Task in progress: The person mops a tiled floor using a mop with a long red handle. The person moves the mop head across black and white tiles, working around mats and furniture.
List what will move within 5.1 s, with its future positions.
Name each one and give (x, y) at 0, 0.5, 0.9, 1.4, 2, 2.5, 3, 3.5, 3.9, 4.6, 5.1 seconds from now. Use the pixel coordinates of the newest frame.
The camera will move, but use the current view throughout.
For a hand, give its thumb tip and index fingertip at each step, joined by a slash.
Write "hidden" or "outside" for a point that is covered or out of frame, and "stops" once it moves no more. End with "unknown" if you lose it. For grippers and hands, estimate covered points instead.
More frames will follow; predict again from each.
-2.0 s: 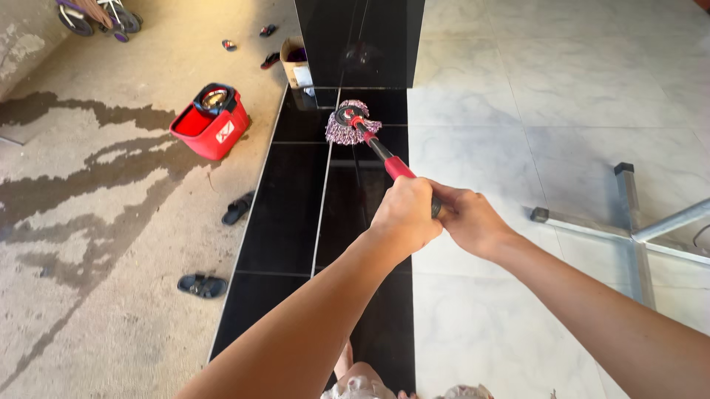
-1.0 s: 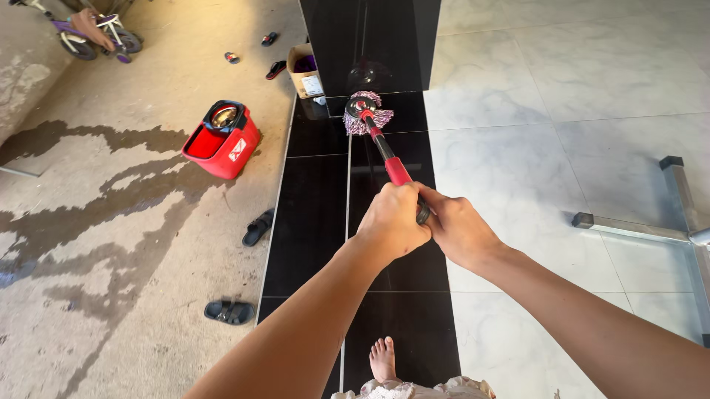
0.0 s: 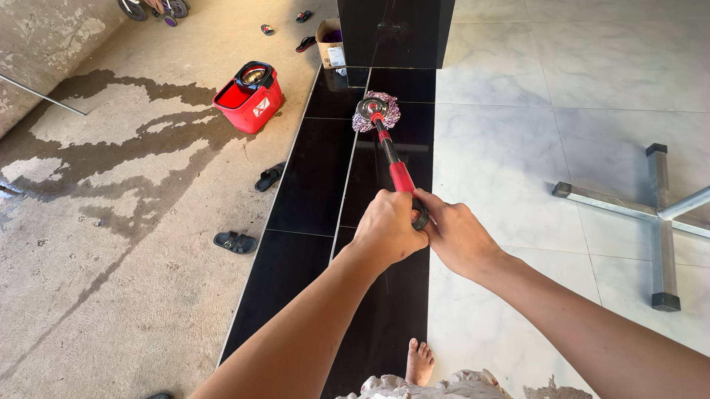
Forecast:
spin mop with red handle: (389, 149) (354, 194) (356, 285) (428, 396) outside outside outside outside outside outside outside
left hand: (413, 232)/(405, 227) (403, 284)/(389, 267) outside/(384, 394) outside outside outside outside outside outside outside outside
right hand: (420, 217)/(415, 191) (413, 274)/(389, 223) (403, 391)/(393, 328) outside outside outside outside outside outside outside unknown

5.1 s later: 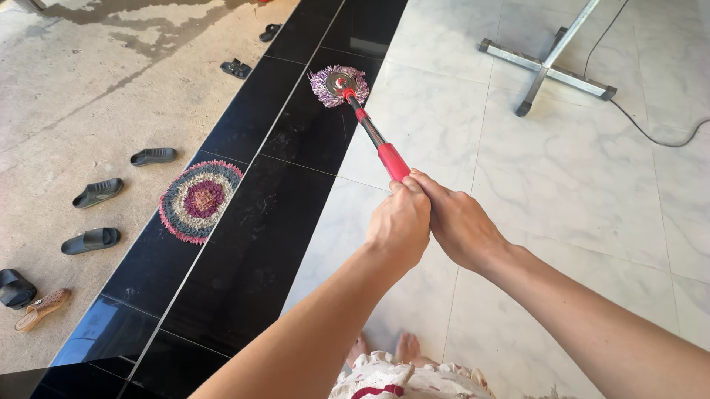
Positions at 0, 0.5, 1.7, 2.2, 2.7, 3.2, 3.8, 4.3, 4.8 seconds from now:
spin mop with red handle: (369, 127) (426, 181) (476, 172) (395, 86) (354, 50) (343, 21) outside outside (366, 15)
left hand: (409, 233)/(404, 180) (470, 282)/(459, 261) (508, 279)/(497, 262) (419, 171)/(411, 157) (379, 127)/(374, 117) (351, 98)/(348, 89) (348, 67)/(345, 61) (359, 50)/(357, 44) (367, 81)/(367, 71)
right hand: (428, 210)/(413, 171) (498, 279)/(474, 231) (533, 260)/(506, 212) (436, 150)/(413, 115) (394, 106)/(372, 77) (366, 76)/(351, 61) (360, 43)/(346, 23) (376, 26)/(360, 10) (387, 57)/(368, 48)

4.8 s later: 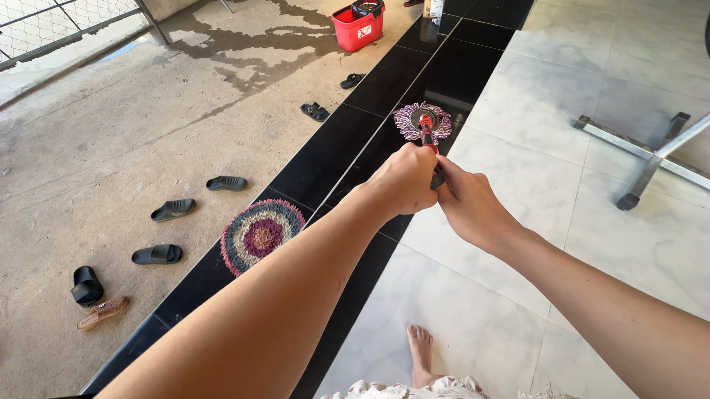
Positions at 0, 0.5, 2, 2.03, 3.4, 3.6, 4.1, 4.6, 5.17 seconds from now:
spin mop with red handle: (427, 136) (411, 182) outside outside outside outside outside outside (708, 232)
left hand: (419, 193)/(420, 182) (406, 253)/(408, 241) outside outside outside outside outside outside outside
right hand: (441, 181)/(424, 164) (431, 240)/(416, 216) outside outside outside outside outside outside outside

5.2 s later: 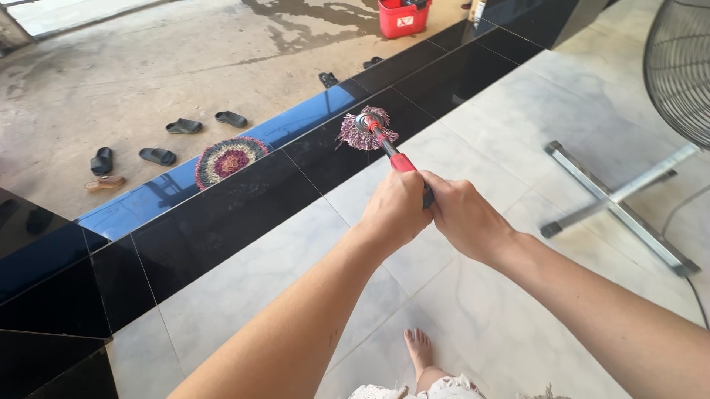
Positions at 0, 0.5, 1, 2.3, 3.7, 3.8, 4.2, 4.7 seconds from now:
spin mop with red handle: (386, 145) (383, 115) (376, 129) (490, 397) hidden hidden hidden outside
left hand: (421, 214)/(413, 208) (404, 174)/(399, 169) (385, 200)/(386, 193) outside unknown
right hand: (435, 200)/(415, 180) (421, 159)/(399, 141) (406, 182)/(390, 165) outside unknown

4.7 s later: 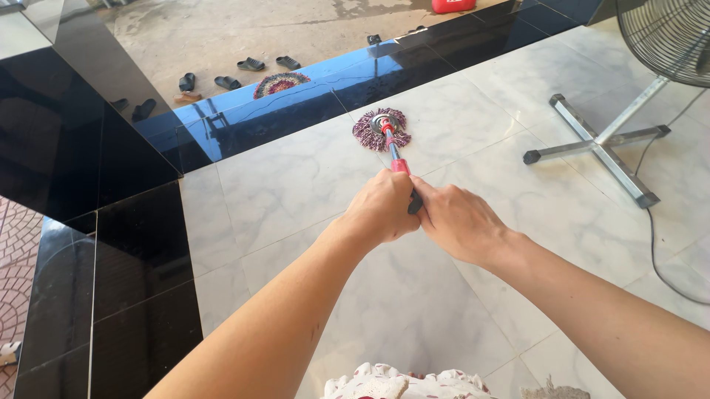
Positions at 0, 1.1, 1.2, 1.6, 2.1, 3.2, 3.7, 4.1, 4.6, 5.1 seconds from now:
spin mop with red handle: (394, 150) (359, 31) (355, 24) (356, 9) outside (370, 18) (408, 39) (443, 52) (471, 109) (493, 138)
left hand: (405, 218)/(396, 213) (379, 76)/(376, 76) (372, 69)/(373, 68) (367, 55)/(364, 52) (372, 28)/(368, 25) (374, 73)/(372, 71) (417, 97)/(413, 94) (456, 120)/(451, 116) (482, 184)/(478, 179) (516, 210)/(509, 202)
right hand: (426, 209)/(410, 183) (387, 57)/(379, 57) (383, 52)/(373, 49) (374, 35)/(362, 27) (378, 11)/(368, 4) (390, 57)/(378, 48) (435, 78)/(416, 64) (475, 99)/(454, 85) (508, 162)/(483, 139) (554, 191)/(519, 178)

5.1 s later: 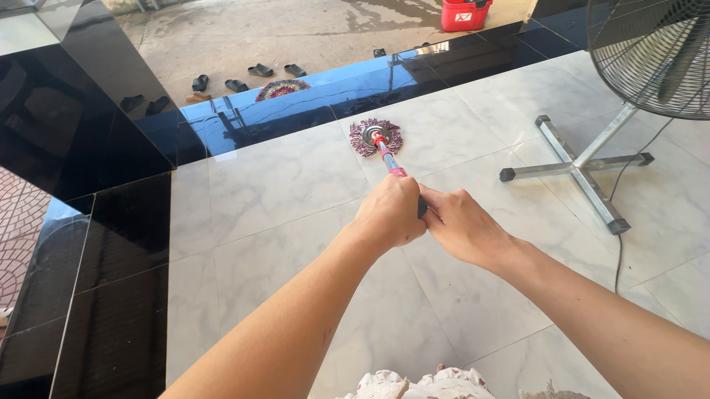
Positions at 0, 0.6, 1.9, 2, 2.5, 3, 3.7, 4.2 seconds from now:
spin mop with red handle: (388, 158) (423, 121) (383, 35) (381, 32) (374, 25) (364, 21) (355, 53) (353, 88)
left hand: (405, 224)/(401, 216) (461, 182)/(459, 179) (406, 81)/(407, 79) (405, 77)/(405, 73) (390, 66)/(393, 60) (374, 66)/(375, 64) (356, 107)/(359, 104) (368, 146)/(368, 142)
right hand: (433, 210)/(410, 196) (480, 169)/(465, 163) (416, 69)/(408, 68) (415, 67)/(402, 61) (397, 56)/(389, 53) (384, 51)/(375, 48) (376, 93)/(363, 81) (376, 127)/(368, 114)

